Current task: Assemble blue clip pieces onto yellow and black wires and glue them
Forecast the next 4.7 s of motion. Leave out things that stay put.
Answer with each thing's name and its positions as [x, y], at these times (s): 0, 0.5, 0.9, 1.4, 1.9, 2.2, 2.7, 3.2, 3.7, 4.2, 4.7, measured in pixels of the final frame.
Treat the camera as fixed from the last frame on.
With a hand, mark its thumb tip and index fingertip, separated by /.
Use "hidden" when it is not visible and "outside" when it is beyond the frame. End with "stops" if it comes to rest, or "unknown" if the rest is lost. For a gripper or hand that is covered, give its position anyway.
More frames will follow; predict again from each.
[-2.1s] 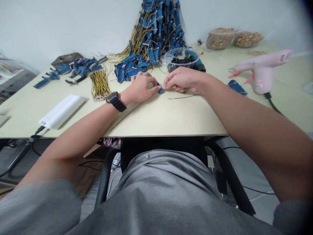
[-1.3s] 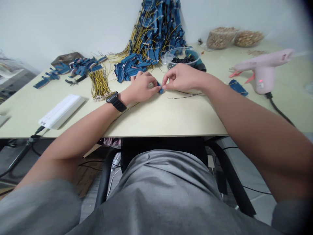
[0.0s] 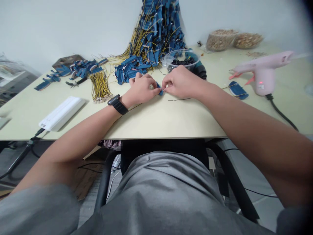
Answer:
left hand: [160, 91]/[156, 93] [161, 91]/[156, 93] [159, 91]/[155, 93] [158, 93]/[157, 93] [160, 93]/[157, 95] [160, 95]/[157, 95] [160, 96]/[158, 95] [161, 95]/[158, 95] [161, 101]/[158, 95] stops
right hand: [163, 93]/[163, 95] [160, 93]/[162, 94] [162, 93]/[164, 94] [164, 94]/[166, 93] [163, 94]/[163, 92] [162, 95]/[159, 95] [163, 96]/[158, 95] [159, 98]/[158, 95] [158, 99]/[159, 95] [164, 90]/[168, 85] [165, 90]/[166, 85]

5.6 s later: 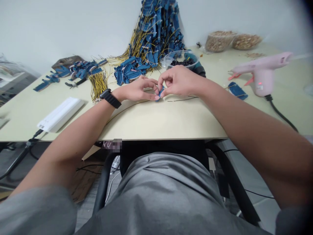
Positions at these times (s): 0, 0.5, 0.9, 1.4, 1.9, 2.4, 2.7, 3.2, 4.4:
left hand: [161, 101]/[156, 98] [157, 95]/[156, 97] [158, 95]/[157, 96] [158, 96]/[157, 96] [157, 97]/[156, 96] [158, 97]/[157, 96] [158, 101]/[158, 95] [158, 103]/[159, 95] unknown
right hand: [161, 98]/[162, 92] [165, 95]/[161, 98] [163, 95]/[159, 99] [163, 94]/[160, 98] [162, 96]/[159, 99] [156, 96]/[156, 96] [160, 96]/[156, 96] [158, 94]/[157, 97] [166, 89]/[162, 86]

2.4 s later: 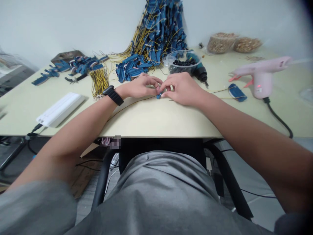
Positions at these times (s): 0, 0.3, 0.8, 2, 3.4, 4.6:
blue clip piece with yellow and black wires: [159, 95] [159, 95] [159, 94] [161, 92] [177, 78] [130, 82]
left hand: [159, 95]/[159, 95] [159, 100]/[159, 94] [160, 102]/[160, 93] unknown
right hand: [158, 95]/[157, 94] [161, 95]/[157, 94] [159, 93]/[158, 95] [168, 88]/[164, 85] [185, 79]/[184, 81] [140, 87]/[137, 87]

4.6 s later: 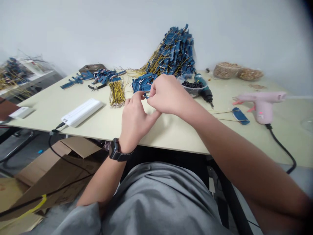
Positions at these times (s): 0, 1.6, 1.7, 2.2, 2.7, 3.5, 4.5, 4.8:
blue clip piece with yellow and black wires: [146, 97] hidden [190, 25] [163, 98] [162, 102] [164, 106] stops
left hand: [157, 109]/[148, 96] [160, 2]/outside [189, 27]/[192, 20] [164, 107]/[165, 93] [159, 114]/[165, 98] [162, 119]/[160, 98] [165, 118]/[161, 100] [166, 119]/[160, 99]
right hand: [153, 102]/[151, 102] [227, 64]/[228, 62] [232, 63]/[236, 61] [213, 75]/[214, 88] [203, 91]/[206, 97] [165, 104]/[170, 104] [161, 105]/[171, 105] [159, 104]/[171, 105]

